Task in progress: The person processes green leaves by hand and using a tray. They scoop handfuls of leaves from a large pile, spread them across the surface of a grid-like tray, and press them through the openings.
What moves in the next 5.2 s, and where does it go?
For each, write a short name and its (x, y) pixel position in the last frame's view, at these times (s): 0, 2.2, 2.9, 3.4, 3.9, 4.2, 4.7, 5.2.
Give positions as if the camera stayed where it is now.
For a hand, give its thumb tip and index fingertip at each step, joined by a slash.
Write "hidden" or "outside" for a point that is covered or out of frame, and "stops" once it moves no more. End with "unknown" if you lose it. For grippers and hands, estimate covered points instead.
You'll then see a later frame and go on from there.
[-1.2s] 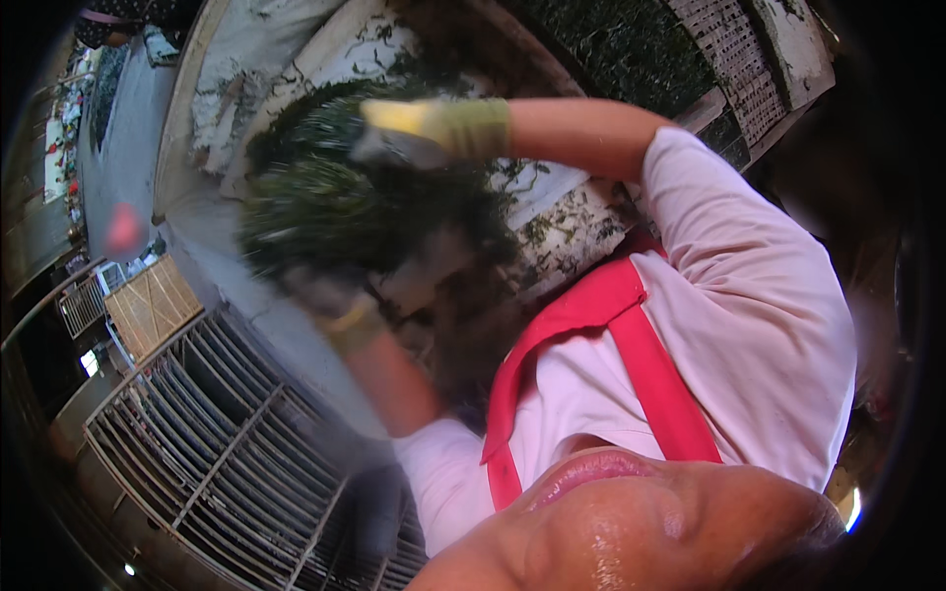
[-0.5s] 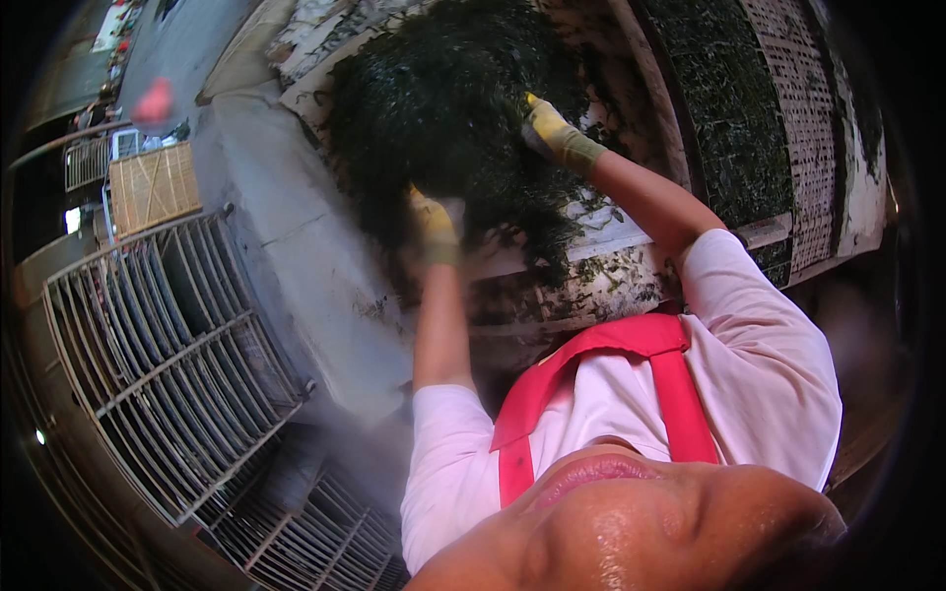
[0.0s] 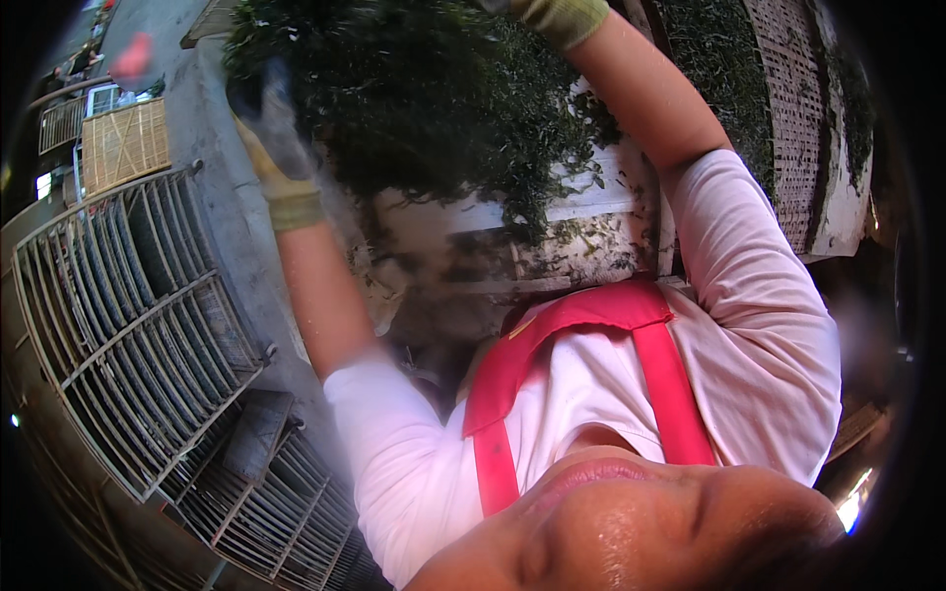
bunch of wet green leaves: (370, 74) (436, 133) (454, 132) (480, 166) (485, 143) (475, 127) (498, 97) (450, 177)
left hand: (280, 71)/(257, 58) (360, 114)/(383, 100) (432, 150)/(421, 133) (459, 184)/(442, 172) (466, 181)/(463, 148) (409, 183)/(403, 154) (470, 136)/(483, 112) (302, 163)/(308, 87)
right hand: outside (515, 160)/(488, 118) (477, 69)/(468, 10) (556, 178)/(543, 139) (525, 131)/(504, 111) (521, 111)/(485, 78) outside (558, 154)/(525, 122)

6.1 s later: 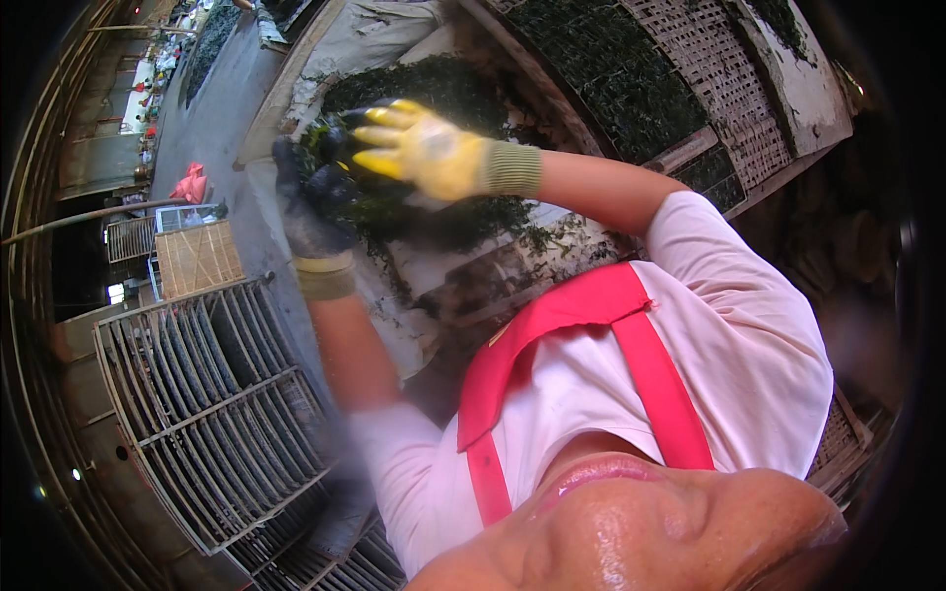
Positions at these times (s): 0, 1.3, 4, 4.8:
bunch of wet green leaves: (333, 152) (472, 42) (534, 1) outside
left hand: (288, 148)/(317, 126) (398, 36)/(416, 17) (507, 23)/(507, 11) (551, 32)/(547, 10)
right hand: (408, 174)/(360, 152) outside unknown

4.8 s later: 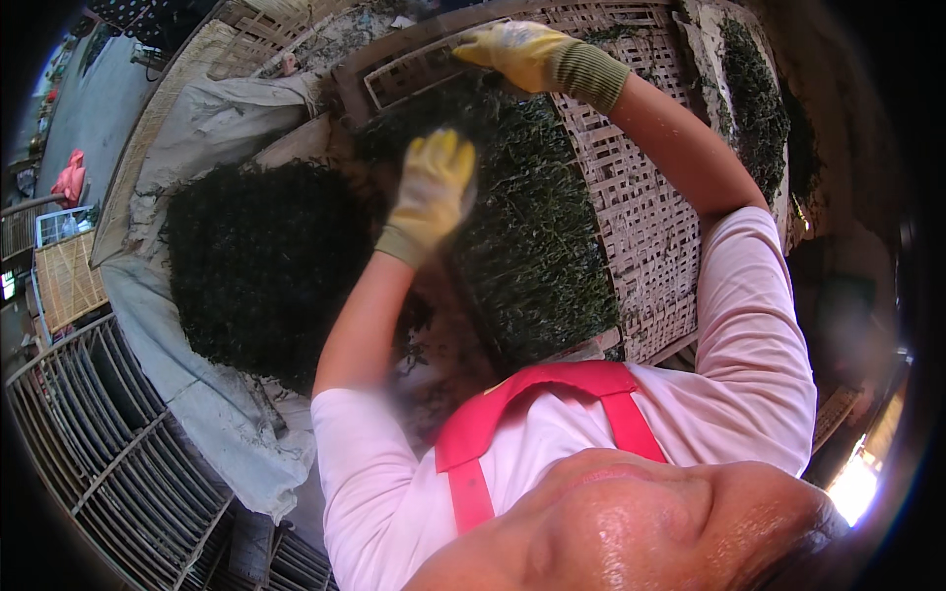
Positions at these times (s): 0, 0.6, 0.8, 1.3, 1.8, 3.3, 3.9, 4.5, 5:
bunch of wet green leaves: (443, 115) (462, 103) (451, 107) (443, 104) (422, 122) (444, 103) (475, 117) (495, 157) hidden
left hand: (463, 181)/(468, 143) (514, 113)/(514, 77) (511, 105)/(522, 82) (356, 158)/(354, 139) (404, 191)/(394, 168) (392, 140)/(379, 107) (456, 130)/(453, 100) (463, 136)/(444, 99) (308, 345)/(291, 341)
right hand: (503, 67)/(461, 48) (569, 56)/(552, 24) (533, 46)/(511, 26) (541, 105)/(514, 68) (416, 132)/(372, 108) (504, 58)/(474, 37) (514, 120)/(491, 75) (505, 113)/(481, 75) (331, 306)/(325, 277)

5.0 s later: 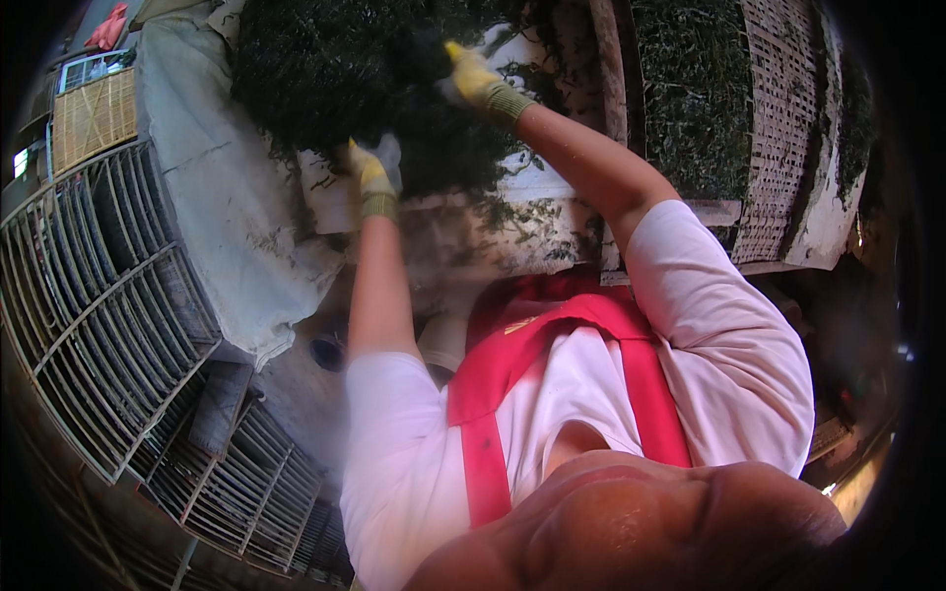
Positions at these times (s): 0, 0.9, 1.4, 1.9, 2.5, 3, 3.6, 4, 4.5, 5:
bunch of wet green leaves: (418, 96) (398, 139) (289, 97) (261, 213) (288, 89) (367, 136) (381, 102) (468, 100) (450, 90) (411, 205)
left hand: (387, 124)/(365, 118) (387, 193)/(376, 173) (307, 157)/(308, 121) (236, 222)/(230, 175) (264, 109)/(273, 109) (282, 155)/(291, 113) (191, 95)/outside (445, 104)/(467, 72) (375, 118)/(381, 57) (194, 39)/outside
right hand: (447, 75)/(450, 47) (422, 117)/(377, 89) (228, 87)/(200, 37) (456, 120)/(433, 100) (277, 100)/(197, 55) (436, 112)/(408, 60) (502, 127)/(465, 76) (482, 37)/outside outside (551, 107)/(527, 87)

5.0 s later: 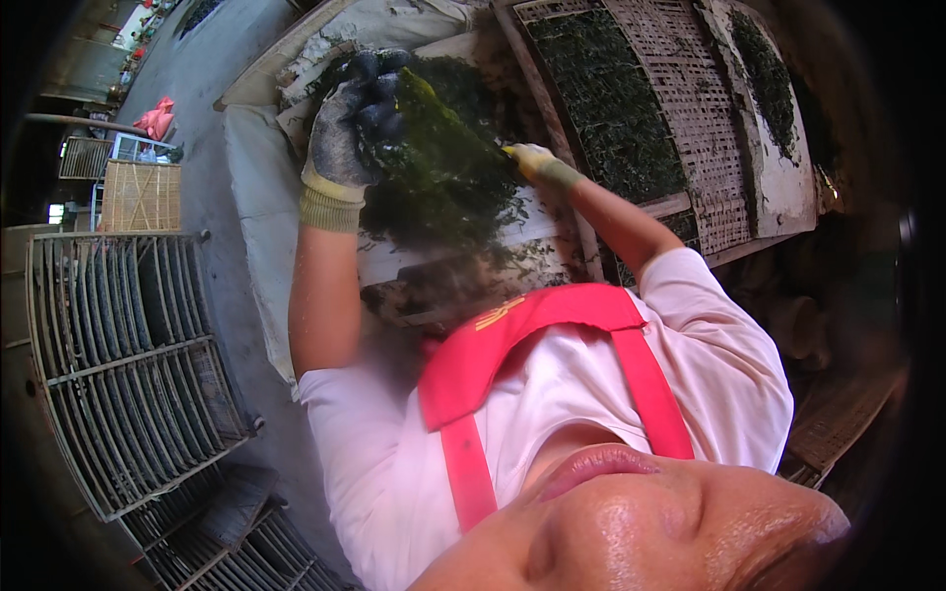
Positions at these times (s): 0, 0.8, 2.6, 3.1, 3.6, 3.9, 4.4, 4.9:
bunch of wet green leaves: (429, 148) (524, 34) (545, 18) (561, 15) (551, 27) stops
left hand: (360, 73)/(395, 60) (446, 116)/(461, 117) (508, 29)/(507, 32) (520, 37)/(519, 26) (509, 44)/(509, 30) (505, 41)/(509, 29) (509, 39)/(512, 26) (519, 37)/(521, 24)
right hand: (519, 166)/(502, 158) (496, 49)/(464, 33) (587, 13)/(573, 3) (599, 1)/outside (771, 57)/(774, 45) (737, 59)/(732, 51) (732, 60)/(732, 47) (713, 101)/(709, 95)

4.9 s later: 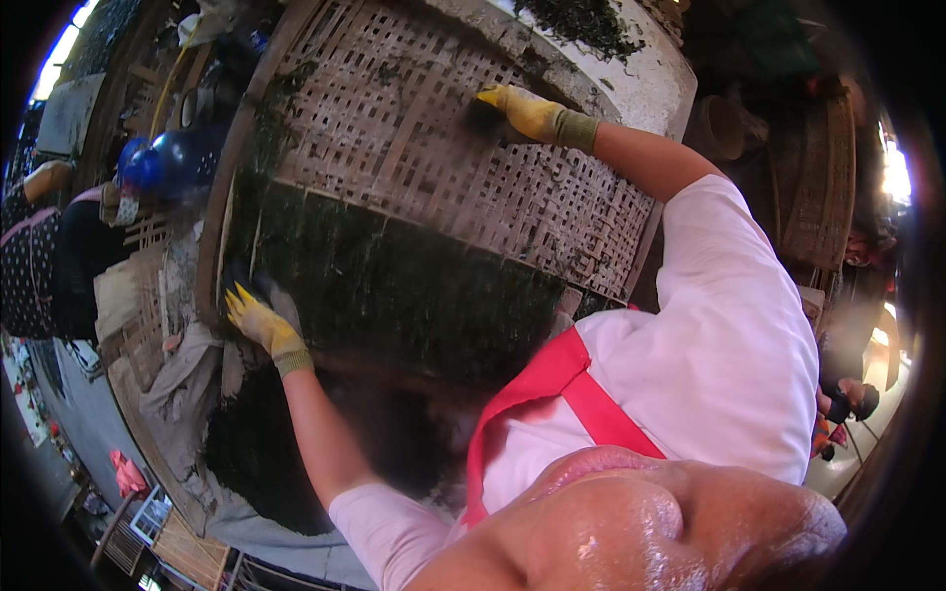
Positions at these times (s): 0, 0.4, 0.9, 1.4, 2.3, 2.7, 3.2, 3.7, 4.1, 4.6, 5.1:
bunch of wet green leaves: (245, 219) (254, 207) (248, 227) (252, 255) (233, 275) (230, 294) (236, 275) (237, 247) (239, 261) (243, 247) (246, 256)
left hand: (249, 288)/(232, 272) (248, 301)/(229, 285) (232, 306)/(207, 304) (262, 286)/(244, 265) (266, 246)/(262, 228) (250, 362)/(231, 356) (246, 368)/(236, 340) (264, 280)/(237, 272) (252, 308)/(231, 288) (238, 300)/(221, 287) (237, 295)/(235, 290)
right hand: (488, 92)/(473, 82) outside outside (255, 211)/(225, 234) (217, 224)/(192, 240) (259, 233)/(217, 236) (239, 317)/(210, 323) (207, 230)/(200, 230) (271, 237)/(230, 242) (283, 219)/(245, 204) (284, 228)/(242, 226)

